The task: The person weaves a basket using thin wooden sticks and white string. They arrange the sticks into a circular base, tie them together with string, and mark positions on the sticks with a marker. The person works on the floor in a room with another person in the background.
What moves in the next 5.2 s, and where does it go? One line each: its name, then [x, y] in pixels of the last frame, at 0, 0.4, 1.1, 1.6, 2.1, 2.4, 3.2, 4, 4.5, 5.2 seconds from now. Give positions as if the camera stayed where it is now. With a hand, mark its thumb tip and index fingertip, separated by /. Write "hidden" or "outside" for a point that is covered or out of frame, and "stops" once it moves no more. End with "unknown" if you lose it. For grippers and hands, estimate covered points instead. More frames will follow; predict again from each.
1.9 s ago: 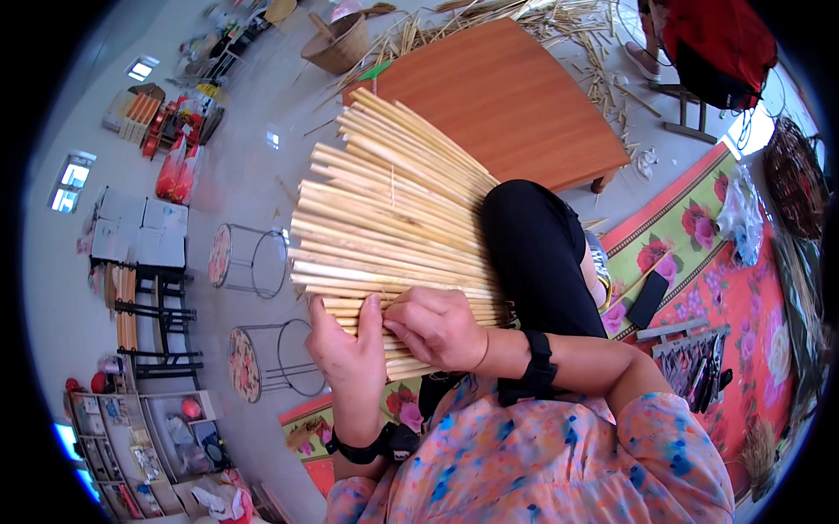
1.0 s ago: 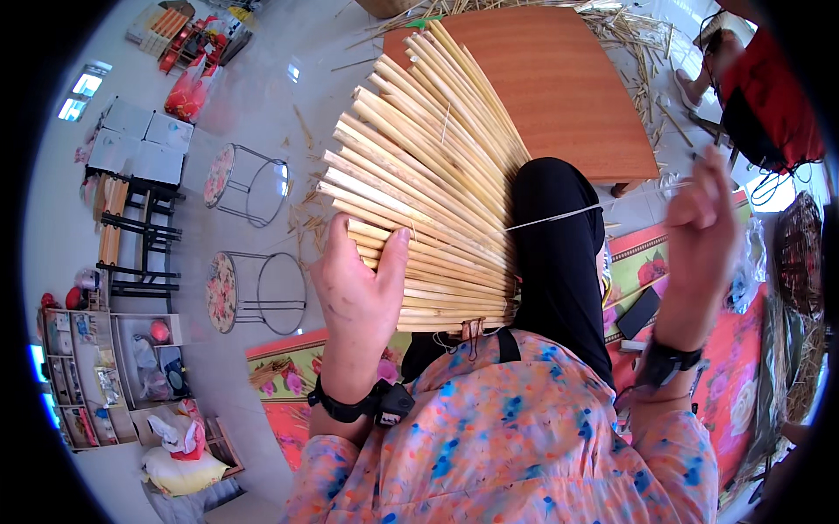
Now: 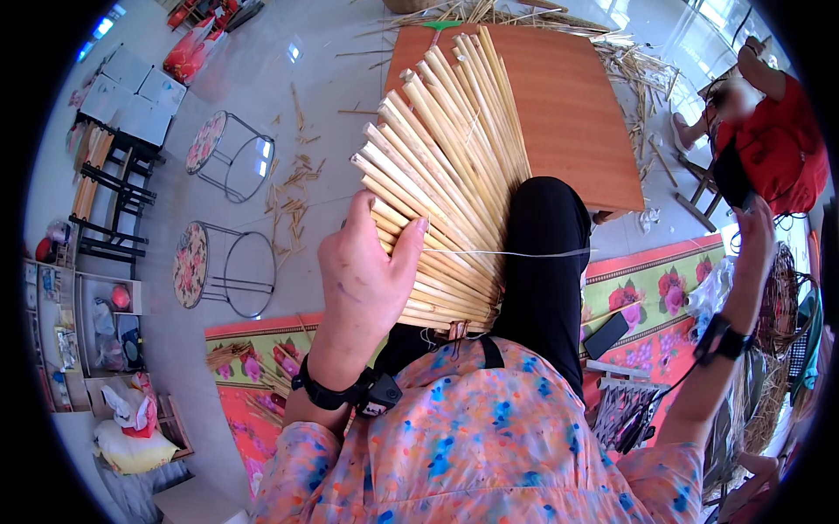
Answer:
panel of wooden sticks: [448, 186] [447, 182] [445, 182] [462, 176] [526, 190] [533, 194] [569, 193] [564, 196] [518, 186] [452, 174]
white string with needle: [551, 254] [557, 244] [569, 276] [550, 216] hidden hidden hidden hidden hidden [547, 222]
left hand: [417, 221]/[385, 198] [418, 221]/[388, 200] [420, 219]/[389, 195] [462, 258]/[422, 207] [463, 310]/[489, 261] [472, 301]/[495, 261] [484, 299]/[500, 251] [483, 320]/[493, 246] [486, 346]/[499, 250] [434, 235]/[426, 213]
right hand: [757, 211]/[753, 197] [445, 266]/[450, 242] [636, 288]/[631, 299] [579, 244]/[584, 218] [529, 280]/[544, 224] [554, 273]/[557, 254] [609, 332]/[604, 316] [625, 321]/[629, 304] [543, 280]/[553, 239] [441, 268]/[460, 228]

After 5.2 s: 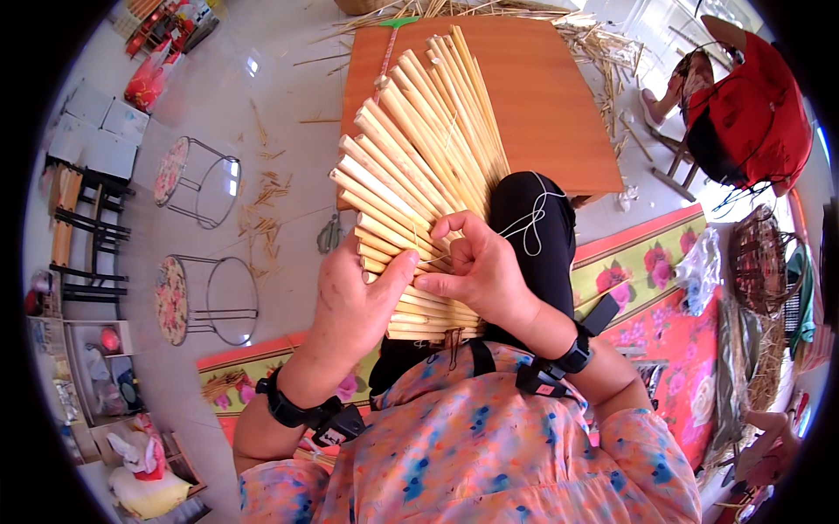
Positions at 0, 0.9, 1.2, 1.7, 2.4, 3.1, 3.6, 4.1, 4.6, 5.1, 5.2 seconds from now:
panel of wooden sticks: [422, 183] [359, 201] [358, 182] [389, 165] [426, 149] [441, 159] [436, 184] [439, 192] [443, 178] stops
white string with needle: [528, 223] [495, 238] [584, 267] [641, 247] [581, 246] [556, 133] [536, 143] [539, 158] stops
left hand: [410, 252]/[399, 229] [245, 277]/[235, 248] [222, 262]/[225, 231] [237, 219]/[253, 197] [287, 181]/[305, 166] [336, 177]/[345, 166] [352, 196]/[356, 192] [356, 196]/[352, 193] [367, 184]/[355, 157] [485, 214]/[478, 169] [493, 212]/[488, 167]
right hand: [421, 284]/[436, 239] [531, 222]/[525, 194] [596, 273]/[590, 261] [663, 134]/[648, 146] [612, 252]/[624, 256] [621, 118]/[625, 131] [571, 130]/[577, 140] [554, 156]/[562, 161] [546, 156]/[554, 161] stops

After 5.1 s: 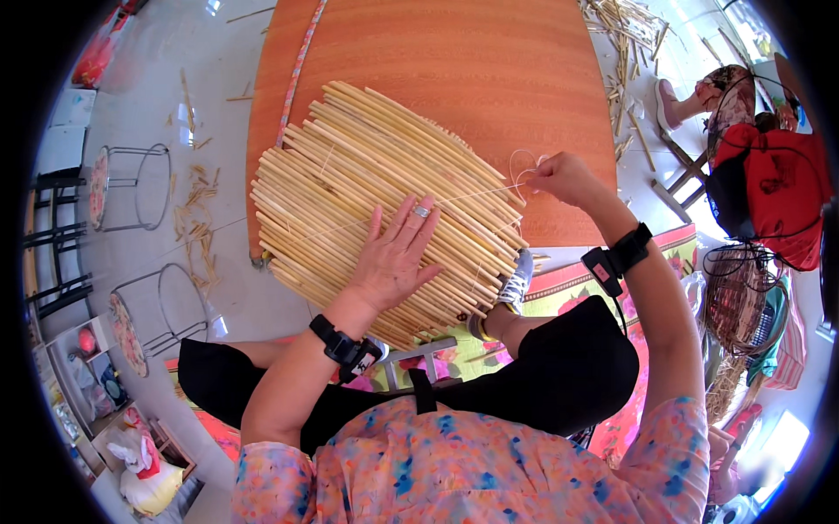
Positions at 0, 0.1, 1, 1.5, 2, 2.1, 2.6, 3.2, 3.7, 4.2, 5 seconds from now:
panel of wooden sticks: [388, 212] [388, 211] [387, 211] [387, 211] [394, 211] [414, 201] [434, 186] [434, 186] [437, 181] [430, 192] [424, 191]
white string with needle: [514, 182] [514, 182] [515, 178] [519, 178] [518, 174] [543, 174] [567, 183] [564, 182] [558, 176] [556, 185] [558, 193]
yellow-handled pliers: hidden hidden hidden [255, 263] [255, 263] [255, 263] [303, 215] [295, 207] [288, 220] stops
left hand: [438, 269]/[435, 211] [449, 269]/[448, 209] [497, 255]/[498, 196] [415, 240]/[395, 187] [306, 259]/[314, 259] [322, 241]/[333, 243] [333, 216]/[315, 218] [309, 226]/[288, 205] [429, 224]/[417, 167] [426, 235]/[423, 172] [506, 238]/[518, 183]
right hand: [529, 184]/[537, 189] [529, 184]/[537, 189] [528, 182]/[535, 188] [533, 177]/[538, 183] [535, 177]/[547, 187] [556, 180]/[567, 187] [587, 184]/[592, 190] [582, 186]/[587, 192] [580, 182]/[586, 190] [567, 195]/[576, 201] [567, 207]/[575, 214]

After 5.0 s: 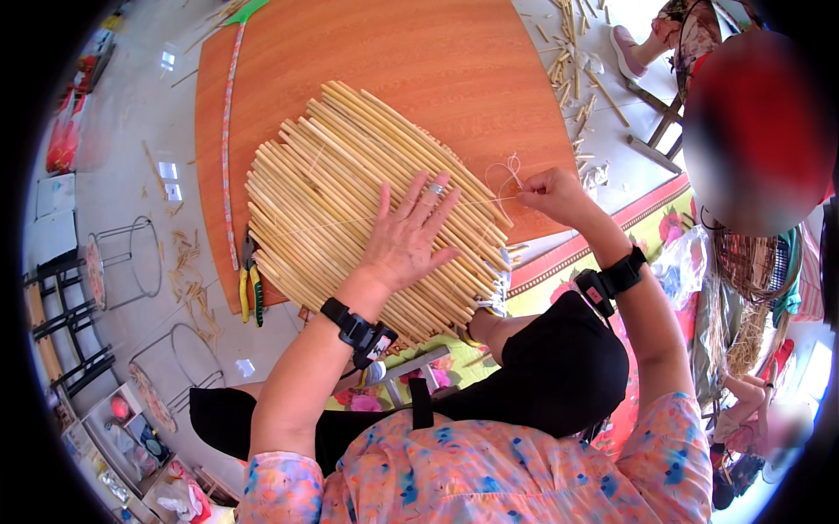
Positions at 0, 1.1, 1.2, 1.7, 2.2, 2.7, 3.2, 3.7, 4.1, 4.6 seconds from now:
white string with needle: [499, 190] [512, 190] [518, 192] [503, 172] [514, 175] [513, 172] stops
left hand: [456, 250]/[454, 190] [482, 256]/[485, 197] [483, 255]/[488, 198] [481, 253]/[486, 196] [478, 256]/[484, 200] [478, 258]/[482, 199] [366, 261]/[329, 212] [349, 266]/[316, 220] [465, 264]/[464, 201] [476, 257]/[474, 199]
right hand: [523, 197]/[535, 202] [564, 177]/[563, 172] [602, 154]/[599, 140] [494, 197]/[491, 182] [501, 197]/[506, 182] [503, 202]/[511, 205] [511, 198]/[518, 200] [508, 197]/[517, 201] [500, 199]/[507, 201] [515, 193]/[519, 185]

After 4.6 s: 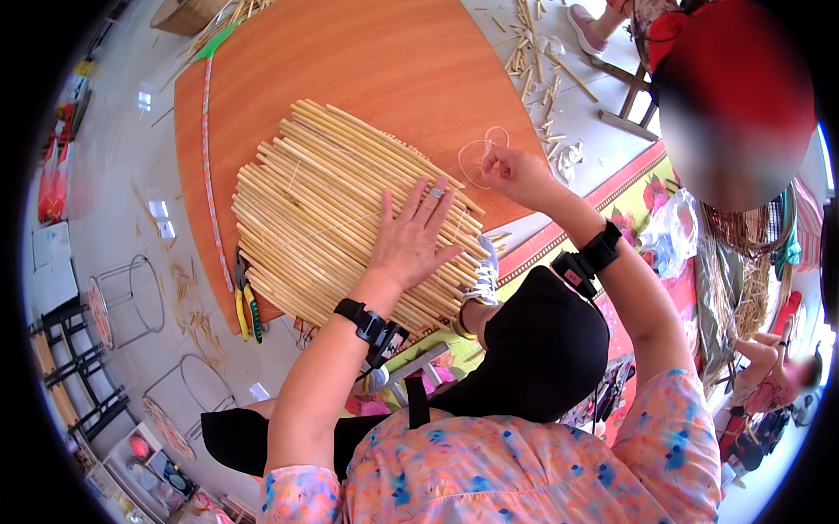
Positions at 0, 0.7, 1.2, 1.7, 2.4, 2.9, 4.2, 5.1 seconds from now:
white string with needle: [480, 157] [471, 141] [471, 141] [471, 141] [471, 141] [471, 141] [471, 141] [466, 159]
white marker pen: hidden [598, 396] [621, 367] [655, 312] [326, 401] [303, 400] [244, 215] [220, 278]
pink marker cap: hidden [592, 412] [609, 385] [638, 334] [330, 427] [294, 407] hidden [234, 234]
left hand: [457, 249]/[447, 192] [432, 226]/[437, 178] [429, 230]/[436, 183] [407, 313]/[402, 266] [347, 396]/[304, 357] [324, 400]/[290, 385] [232, 219]/[223, 212] [250, 272]/[246, 263]
right hand: [487, 181]/[491, 173] [623, 363]/[634, 357] [593, 387]/[603, 388] [651, 306]/[645, 303] [348, 349]/[335, 349] [333, 342]/[327, 343] [266, 213]/[268, 199] [336, 226]/[329, 212]

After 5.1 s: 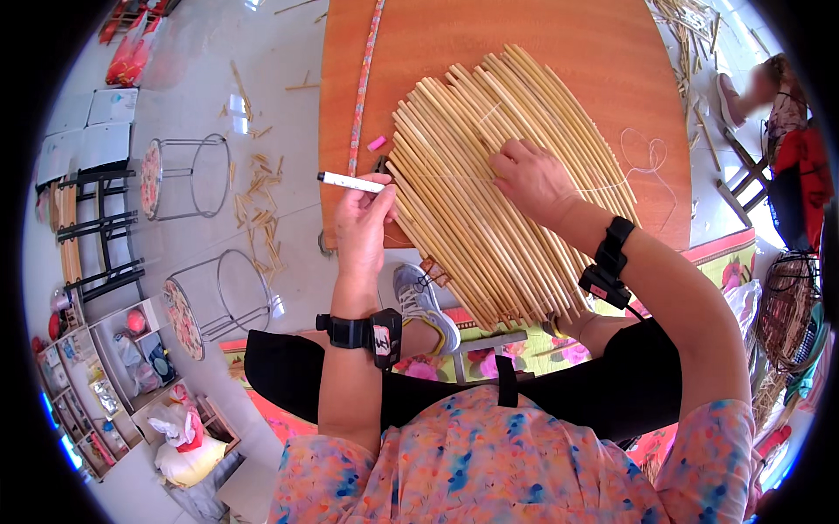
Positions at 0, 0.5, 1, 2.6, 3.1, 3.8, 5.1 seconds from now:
white string with needle: [627, 176] [629, 175] [630, 172] [564, 197] [560, 197] [560, 197] hidden
white marker pen: [354, 182] [376, 192] [392, 193] [390, 189] stops
left hand: [391, 189]/[388, 178] [393, 178]/[392, 174] [408, 179]/[405, 177] stops
right hand: [500, 181]/[498, 166] [516, 189]/[519, 181] [567, 202]/[565, 193] [573, 197]/[582, 199] stops

